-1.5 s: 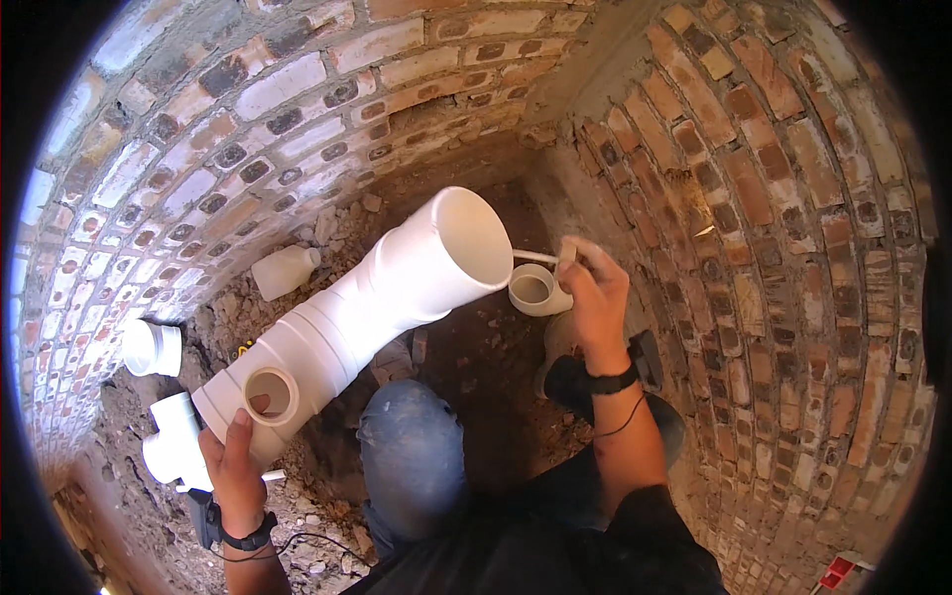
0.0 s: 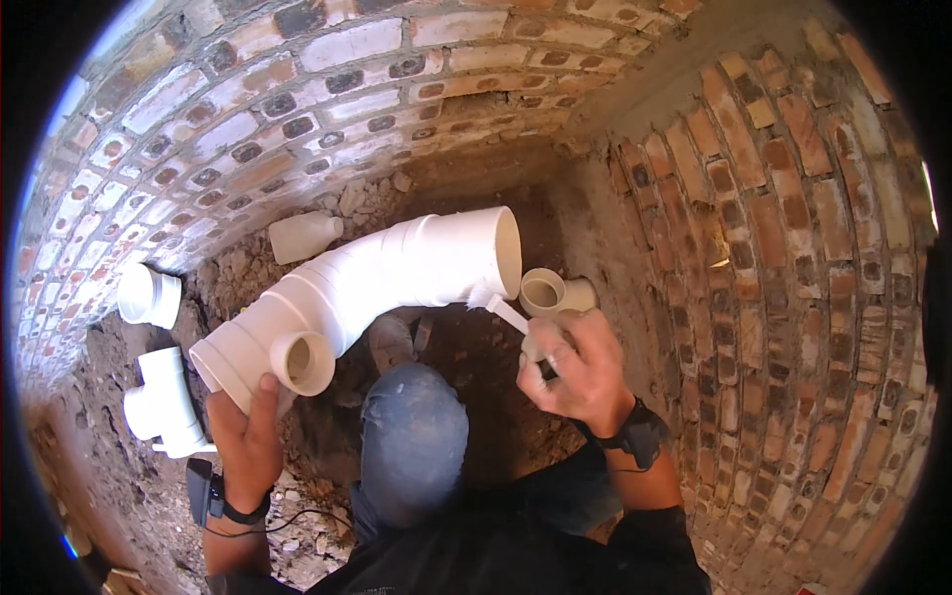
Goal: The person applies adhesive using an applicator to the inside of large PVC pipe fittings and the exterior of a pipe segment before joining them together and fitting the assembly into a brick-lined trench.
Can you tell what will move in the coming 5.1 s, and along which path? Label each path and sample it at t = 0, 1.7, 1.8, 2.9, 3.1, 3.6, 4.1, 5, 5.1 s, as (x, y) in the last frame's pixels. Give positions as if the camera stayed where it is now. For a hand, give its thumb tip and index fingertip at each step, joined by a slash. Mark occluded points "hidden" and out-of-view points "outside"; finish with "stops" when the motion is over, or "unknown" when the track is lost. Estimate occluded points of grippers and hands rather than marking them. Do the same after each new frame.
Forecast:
white PVC pipe assembly with side inlet: (351, 286) (306, 368) (306, 368) (326, 326) (331, 323) (343, 326) (336, 301) (319, 288) (319, 282)
adhesive applicator brush with cap: (516, 321) (317, 207) (319, 208) (441, 290) (438, 289) (515, 276) (500, 236) (467, 262) (479, 235)
left hand: (266, 373)/(266, 361) (246, 434)/(249, 435) (247, 431)/(251, 432) (240, 371)/(247, 360) (243, 373)/(248, 361) (235, 374)/(231, 365) (266, 372)/(260, 359) (276, 387)/(280, 382) (275, 388)/(279, 383)
right hand: (537, 352)/(533, 325) (346, 227)/(348, 215) (349, 226)/(351, 216) (474, 321)/(469, 294) (457, 316)/(453, 288) (506, 292)/(512, 269) (508, 252)/(503, 227) (502, 267)/(494, 247) (510, 248)/(504, 234)

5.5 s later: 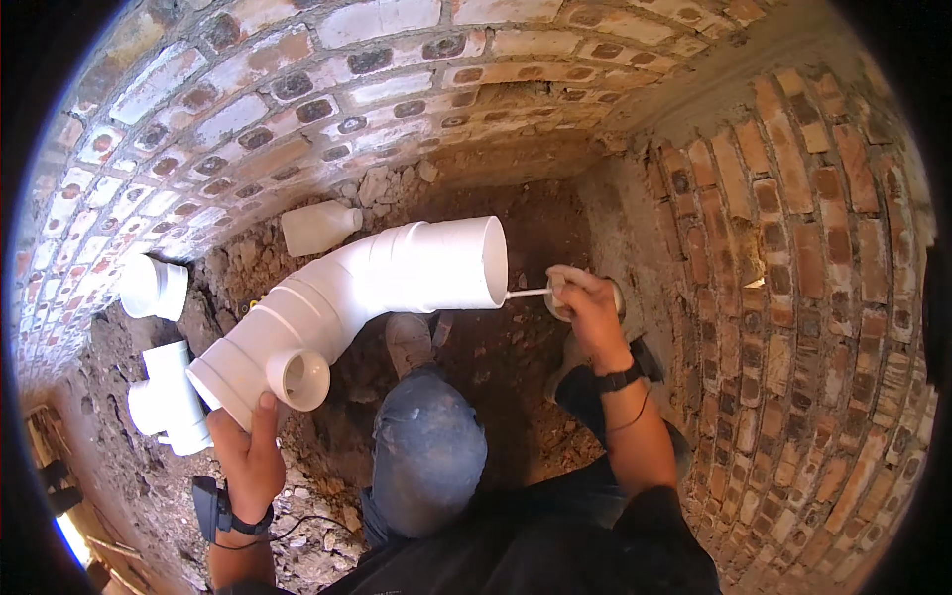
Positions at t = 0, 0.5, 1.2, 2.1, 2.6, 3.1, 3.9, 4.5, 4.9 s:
white PVC pipe assembly with side inlet: (339, 290) (330, 339) (344, 324) (591, 225) (619, 247) (615, 261) (601, 253) (591, 215) (596, 212)
adhesive applicator brush with cap: (535, 293) (418, 218) (366, 218) (385, 221) (396, 223) stops
white PVC elbow with pipe stub: (607, 299) (607, 299) (607, 299) (607, 299) (607, 299) (605, 307) (578, 302) stops
left hand: (267, 392)/(261, 375) (288, 408)/(269, 381) (306, 387)/(313, 385) (563, 263)/(555, 258) (576, 299)/(579, 288) (590, 329)/(595, 315) (576, 312)/(573, 298) (570, 238)/(563, 228) (587, 222)/(576, 213)
right hand: (558, 284)/(546, 273) (452, 213)/(448, 202) (373, 222)/(379, 201) (549, 320)/(547, 324) (563, 318)/(559, 318) (563, 303)/(559, 308) (551, 299)/(543, 312) (575, 300)/(561, 302) (577, 300)/(567, 301)

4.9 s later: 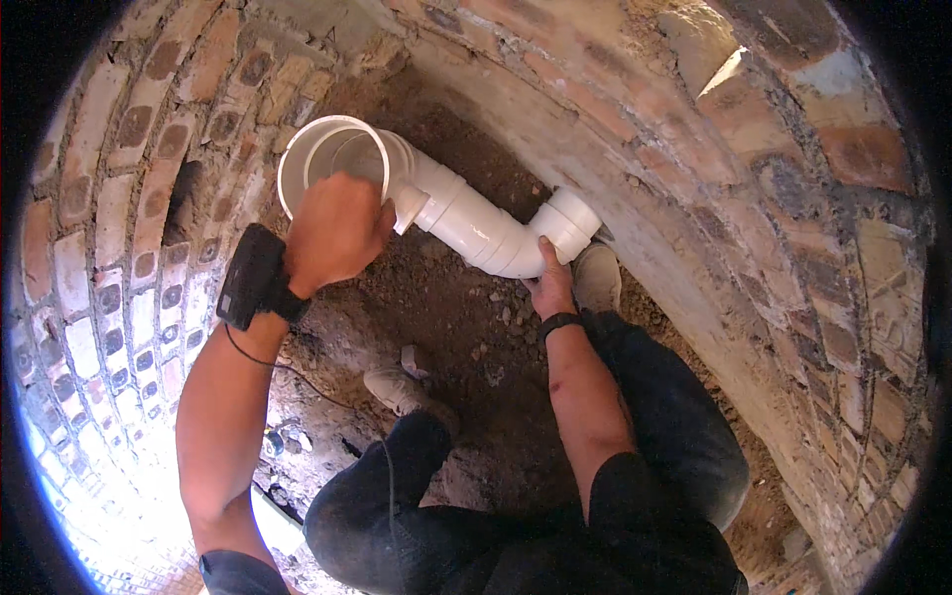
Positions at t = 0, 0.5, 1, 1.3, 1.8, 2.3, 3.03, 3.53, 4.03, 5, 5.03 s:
white PVC pipe assembly with side inlet: (391, 174) (385, 178) (403, 173) (412, 171) (369, 152) (385, 194) (493, 317) (579, 360) (578, 365) stops
left hand: (387, 201)/(363, 205) (375, 203)/(351, 207) (397, 195)/(372, 196) (397, 195)/(374, 199) (411, 206)/(398, 204) (319, 172)/(339, 160) (414, 230)/(448, 197) (536, 371)/(576, 288) (542, 339)/(559, 278) (540, 349)/(551, 293) (540, 348)/(550, 293)
right hand: (544, 236)/(546, 235) (548, 238)/(555, 237) (552, 239)/(559, 237) (552, 243)/(568, 241) (395, 130)/(381, 120) (405, 142)/(387, 136) (592, 398)/(608, 332) (659, 431)/(663, 398) (655, 423)/(660, 399) (657, 408)/(660, 389) (656, 404)/(659, 387)

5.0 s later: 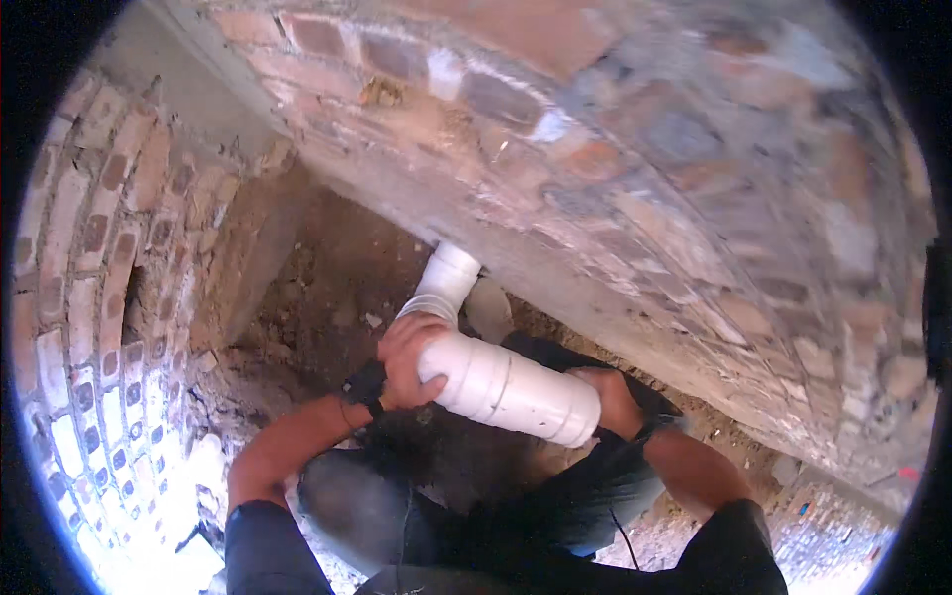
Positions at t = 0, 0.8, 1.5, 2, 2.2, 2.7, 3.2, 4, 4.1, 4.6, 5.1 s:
white PVC pipe assembly with side inlet: (485, 381) (462, 365) (303, 255) (303, 243) (307, 238) (307, 244) (298, 243) (306, 239) (299, 238) stops
left hand: (448, 371)/(444, 326) (405, 332)/(404, 301) (245, 231)/(257, 221) (260, 228)/(259, 208) (266, 231)/(268, 213) (257, 246)/(256, 226) (256, 246)/(258, 220) (269, 238)/(268, 206) (263, 240)/(263, 209) (266, 240)/(266, 207) (260, 246)/(260, 212)
right hand: (569, 393)/(567, 378) (550, 385)/(546, 367) (312, 220)/(323, 212) (304, 192)/(316, 186) (430, 290)/(440, 306) (443, 271)/(446, 278) (441, 274)/(445, 282) (452, 271)/(451, 274) (448, 272)/(448, 277) stops

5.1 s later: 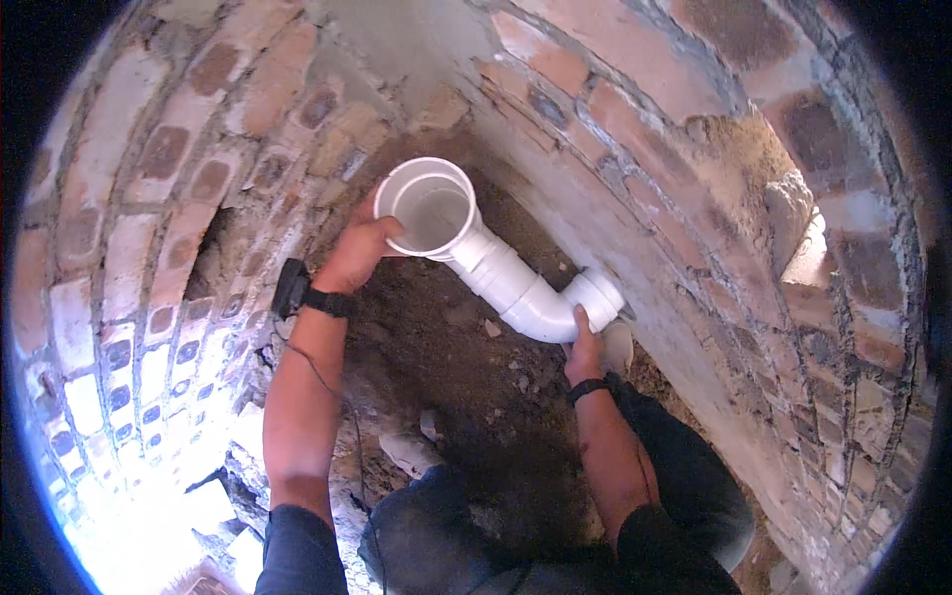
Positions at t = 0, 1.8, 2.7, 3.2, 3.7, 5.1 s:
white PVC pipe assembly with side inlet: (446, 228) (463, 228) (462, 237) (457, 238) (445, 239) (420, 241)
white PVC elbow with pipe stub: (565, 312) (576, 313) (572, 314) (570, 315) (583, 305) (588, 309)
left hand: (401, 222)/(407, 181) (420, 209)/(434, 200) (413, 221)/(426, 209) (411, 226)/(425, 206) (399, 230)/(414, 212) (386, 248)/(400, 238)
right hand: (580, 305)/(577, 307) (588, 311)/(592, 337) (583, 303)/(581, 312) (581, 305)/(576, 313) (535, 289)/(548, 290) (453, 230)/(455, 200)

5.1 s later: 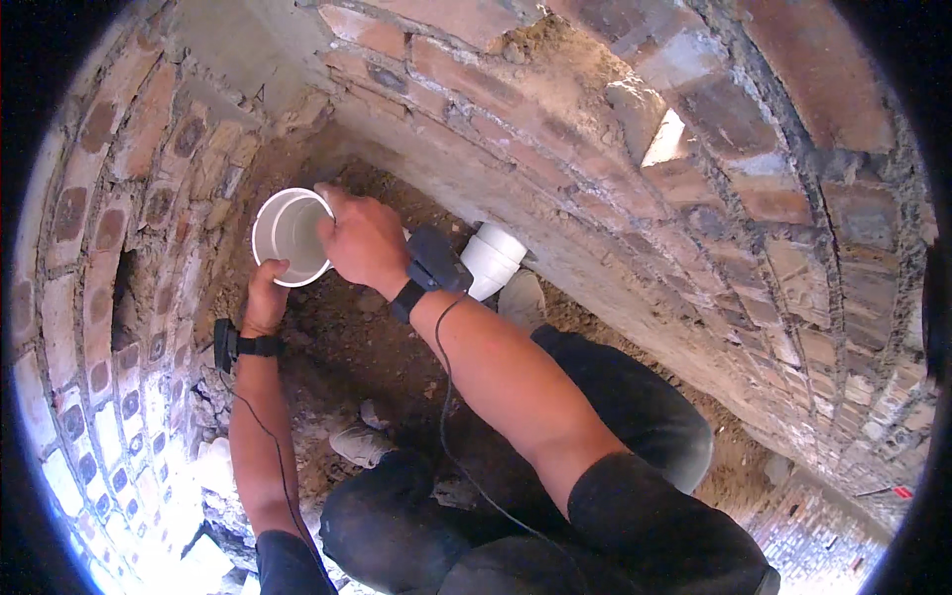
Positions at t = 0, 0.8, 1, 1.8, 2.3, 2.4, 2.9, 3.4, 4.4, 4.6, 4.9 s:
white PVC pipe assembly with side inlet: (305, 238) (318, 235) (321, 236) (331, 225) (323, 228) (322, 227) (331, 227) stops
white PVC elbow with pipe stub: (488, 262) (488, 262) (488, 262) (466, 265) (468, 268) (469, 270) (474, 270) (470, 270) (461, 268) stops
left hand: (278, 255)/(290, 242) (271, 238)/(286, 221) (285, 229)/(299, 211) (278, 225)/(289, 208) (264, 227)/(279, 206) (260, 226)/(275, 206) (270, 227)/(283, 208) (275, 222)/(289, 202) stops
right hand: (328, 218)/(326, 189) (382, 217)/(387, 200) (493, 273)/(494, 287) (497, 254)/(486, 264) (493, 263)/(490, 266) (491, 265)/(488, 267) (493, 267)/(488, 268) (491, 269)/(489, 271) (490, 267)/(486, 268) stops

